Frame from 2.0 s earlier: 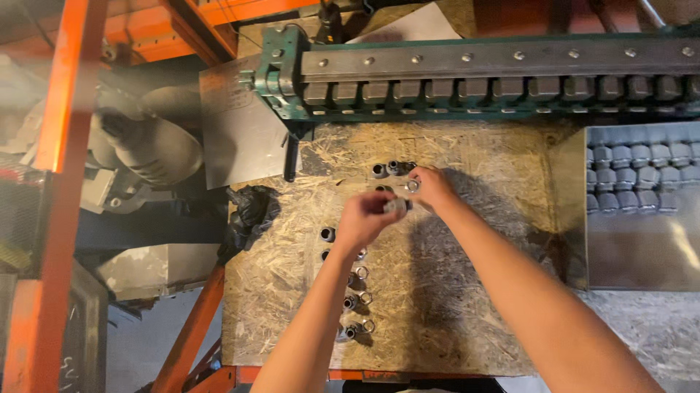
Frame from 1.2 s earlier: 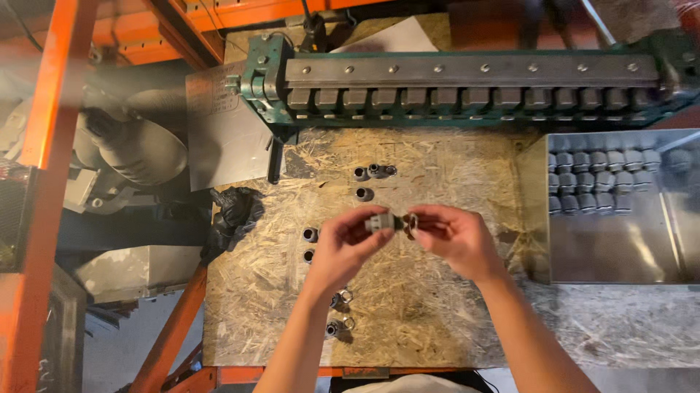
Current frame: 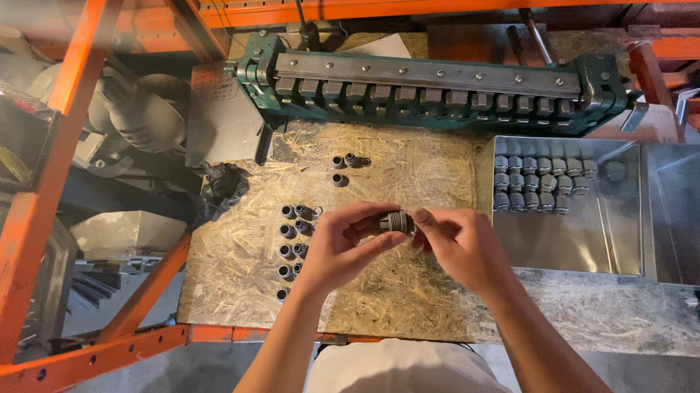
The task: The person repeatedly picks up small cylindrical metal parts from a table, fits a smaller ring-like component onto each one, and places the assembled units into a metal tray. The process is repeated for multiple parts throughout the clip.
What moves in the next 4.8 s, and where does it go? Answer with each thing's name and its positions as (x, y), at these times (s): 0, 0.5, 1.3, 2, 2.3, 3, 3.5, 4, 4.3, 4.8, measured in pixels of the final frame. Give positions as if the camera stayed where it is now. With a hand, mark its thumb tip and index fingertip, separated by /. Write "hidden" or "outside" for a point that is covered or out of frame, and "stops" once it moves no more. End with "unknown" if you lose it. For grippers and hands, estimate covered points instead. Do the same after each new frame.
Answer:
grey threaded fitting body: (397, 222) (392, 223) (391, 221) (399, 237) (395, 257) (423, 249) (412, 241) stops
thin metal lock ring: (412, 224) (407, 224) (408, 223) (412, 236) (405, 258) (413, 249) (419, 242) (423, 240) (425, 238) (420, 242)
grey domed cap nut: (339, 180) (339, 180) (339, 180) (339, 180) (339, 180) (347, 178) (397, 234) (404, 240) (403, 236) (399, 237)
left hand: (400, 242)/(398, 211) (397, 244)/(395, 211) (393, 240)/(390, 210) (398, 253)/(399, 226) (395, 267)/(403, 243) (353, 186)/(355, 175) (399, 248)/(396, 222) (400, 248)/(408, 223) (399, 250)/(406, 220) (403, 253)/(400, 227)
right hand: (413, 207)/(416, 246) (414, 228)/(406, 222) (443, 227)/(433, 181) (410, 246)/(402, 223) (405, 260)/(402, 250) (430, 257)/(425, 240) (418, 250)/(416, 226) (420, 243)/(409, 230) (423, 244)/(418, 225) (418, 251)/(416, 228)

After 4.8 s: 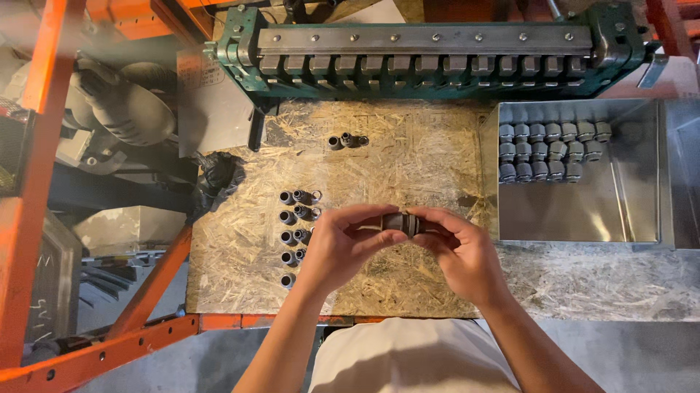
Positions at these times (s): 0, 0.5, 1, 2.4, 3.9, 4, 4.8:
grey threaded fitting body: (410, 224) (414, 223) (413, 225) (419, 223) (460, 240) (467, 242) (588, 172)
thin metal lock ring: (417, 225) (421, 223) (421, 225) (425, 223) (468, 240) (475, 243) hidden
grey domed cap nut: (393, 223) (396, 221) (396, 224) (403, 223) (447, 238) (455, 241) (588, 167)
left hand: (398, 239)/(395, 212) (394, 232)/(395, 209) (394, 243)/(394, 211) (407, 251)/(402, 184) (446, 252)/(447, 222) (454, 257)/(452, 229) (434, 285)/(426, 281)
right hand: (415, 235)/(412, 211) (417, 236)/(415, 208) (420, 237)/(415, 213) (423, 233)/(421, 208) (466, 249)/(465, 224) (472, 251)/(469, 229) (587, 167)/(591, 175)

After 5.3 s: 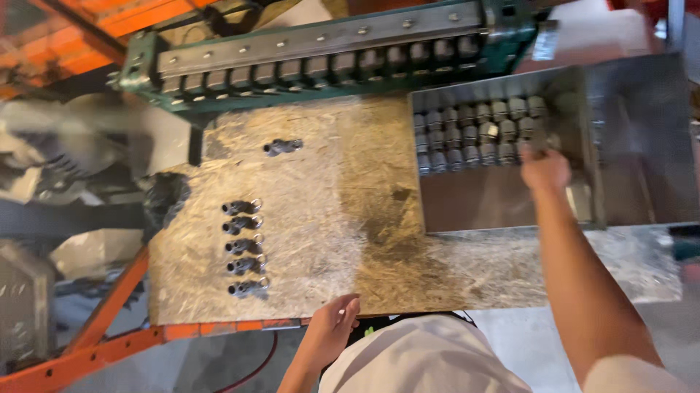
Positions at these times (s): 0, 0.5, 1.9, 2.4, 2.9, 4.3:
grey threaded fitting body: (280, 146) (280, 146) (254, 165) (203, 216) (220, 277) (214, 265)
thin metal lock ring: (296, 143) (296, 143) (287, 171) (259, 212) (278, 253) (245, 254)
left hand: (357, 302)/(361, 300) (296, 226)/(298, 217) (260, 171)/(261, 158) (204, 231)/(226, 203) (245, 289)/(238, 250) (234, 275)/(233, 241)
right hand: (522, 145)/(541, 156) (411, 192)/(413, 181) (273, 179)/(289, 169) (262, 235)/(257, 202) (280, 264)/(275, 230) (265, 303)/(296, 203)

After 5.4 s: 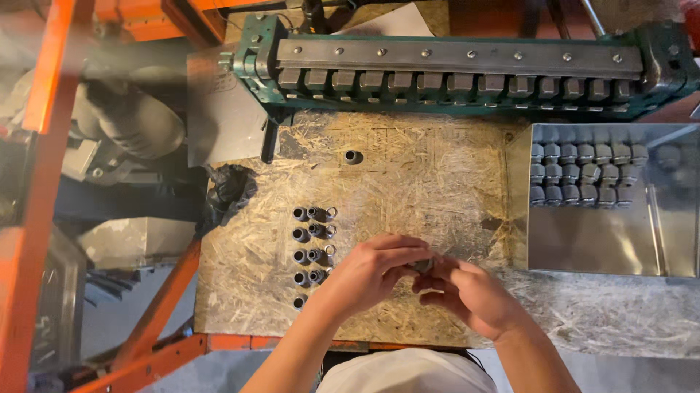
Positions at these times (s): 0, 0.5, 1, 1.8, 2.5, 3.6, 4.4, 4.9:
grey threaded fitting body: (420, 264) (408, 237) (441, 230) (481, 272) (506, 290) (522, 286) (528, 294) (523, 295)
thin metal lock ring: hidden hidden hidden hidden (516, 288) (530, 284) (536, 292) (530, 293)
grey domed cap nut: (352, 157) (352, 157) (392, 190) (470, 279) (490, 295) (509, 294) (511, 298) (505, 291)
left hand: (402, 265)/(433, 255) (380, 206)/(397, 197) (399, 193)/(403, 193) (469, 288)/(475, 268) (488, 295)/(485, 279) (524, 331)/(531, 272) (526, 333)/(516, 285) (511, 317)/(499, 275)
right hand: (434, 266)/(421, 266) (420, 245)/(414, 230) (449, 240)/(451, 221) (488, 255)/(470, 257) (513, 303)/(503, 272) (527, 301)/(525, 267) (529, 309)/(523, 277) (523, 304)/(520, 275)

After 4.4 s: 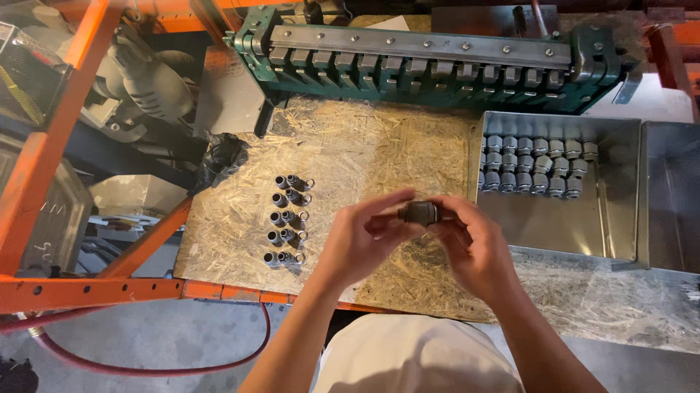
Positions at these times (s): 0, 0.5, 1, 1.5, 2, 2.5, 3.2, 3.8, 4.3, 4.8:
grey threaded fitting body: (431, 213) (426, 212) (436, 215) (494, 215) (486, 202) (487, 206) hidden hidden hidden hidden
grey domed cap nut: (416, 213) (414, 210) (423, 215) (489, 211) (482, 198) (487, 199) hidden hidden hidden hidden
left hand: (417, 233)/(416, 198) (411, 225)/(411, 198) (422, 231)/(418, 204) (425, 246)/(415, 231) (394, 274)/(396, 277) (378, 288)/(380, 291) (360, 298)/(354, 304) (285, 258)/(290, 256) (287, 258)/(293, 257) (281, 264)/(286, 253)
right hand: (432, 227)/(430, 200) (429, 223)/(427, 198) (436, 227)/(434, 203) (479, 220)/(489, 211) (482, 199)/(483, 200) (491, 196)/(493, 202) (486, 204)/(491, 200) (318, 269)/(311, 251) (307, 256)/(304, 256) (305, 273)/(316, 261)

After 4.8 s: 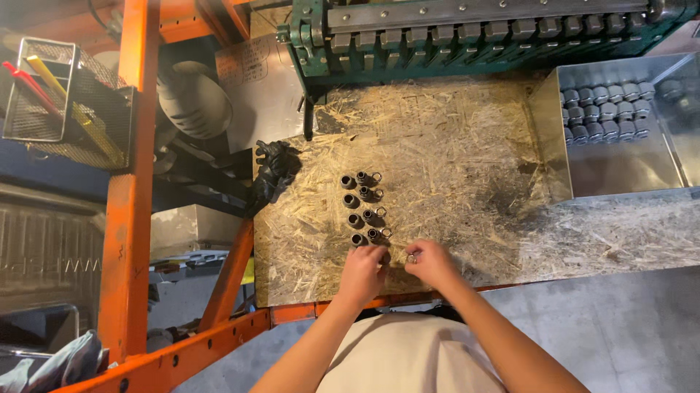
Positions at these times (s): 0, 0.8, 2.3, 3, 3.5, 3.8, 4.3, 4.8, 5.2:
grey threaded fitting body: (383, 259) (447, 221) (462, 208) (463, 221) (445, 225) (448, 220) (453, 228) (463, 232) (470, 239)
thin metal lock ring: (412, 258) (465, 221) (472, 207) (475, 219) (472, 222) (471, 224) (469, 227) hidden hidden
grey domed cap nut: hidden hidden hidden hidden hidden hidden (426, 228) (453, 237) (455, 242)
left hand: (385, 266)/(387, 253) (455, 227)/(446, 212) (464, 223)/(451, 193) (473, 239)/(457, 207) (409, 223)/(400, 206) (369, 265)/(357, 258) (436, 241)/(426, 214) (462, 249)/(452, 216) (468, 260)/(454, 227)
right hand: (405, 269)/(410, 255) (472, 244)/(468, 214) (514, 198)/(477, 178) (476, 227)/(469, 208) (458, 225)/(446, 211) (462, 220)/(451, 209) (460, 240)/(457, 210) (469, 242)/(457, 224) (478, 210)/(454, 238)

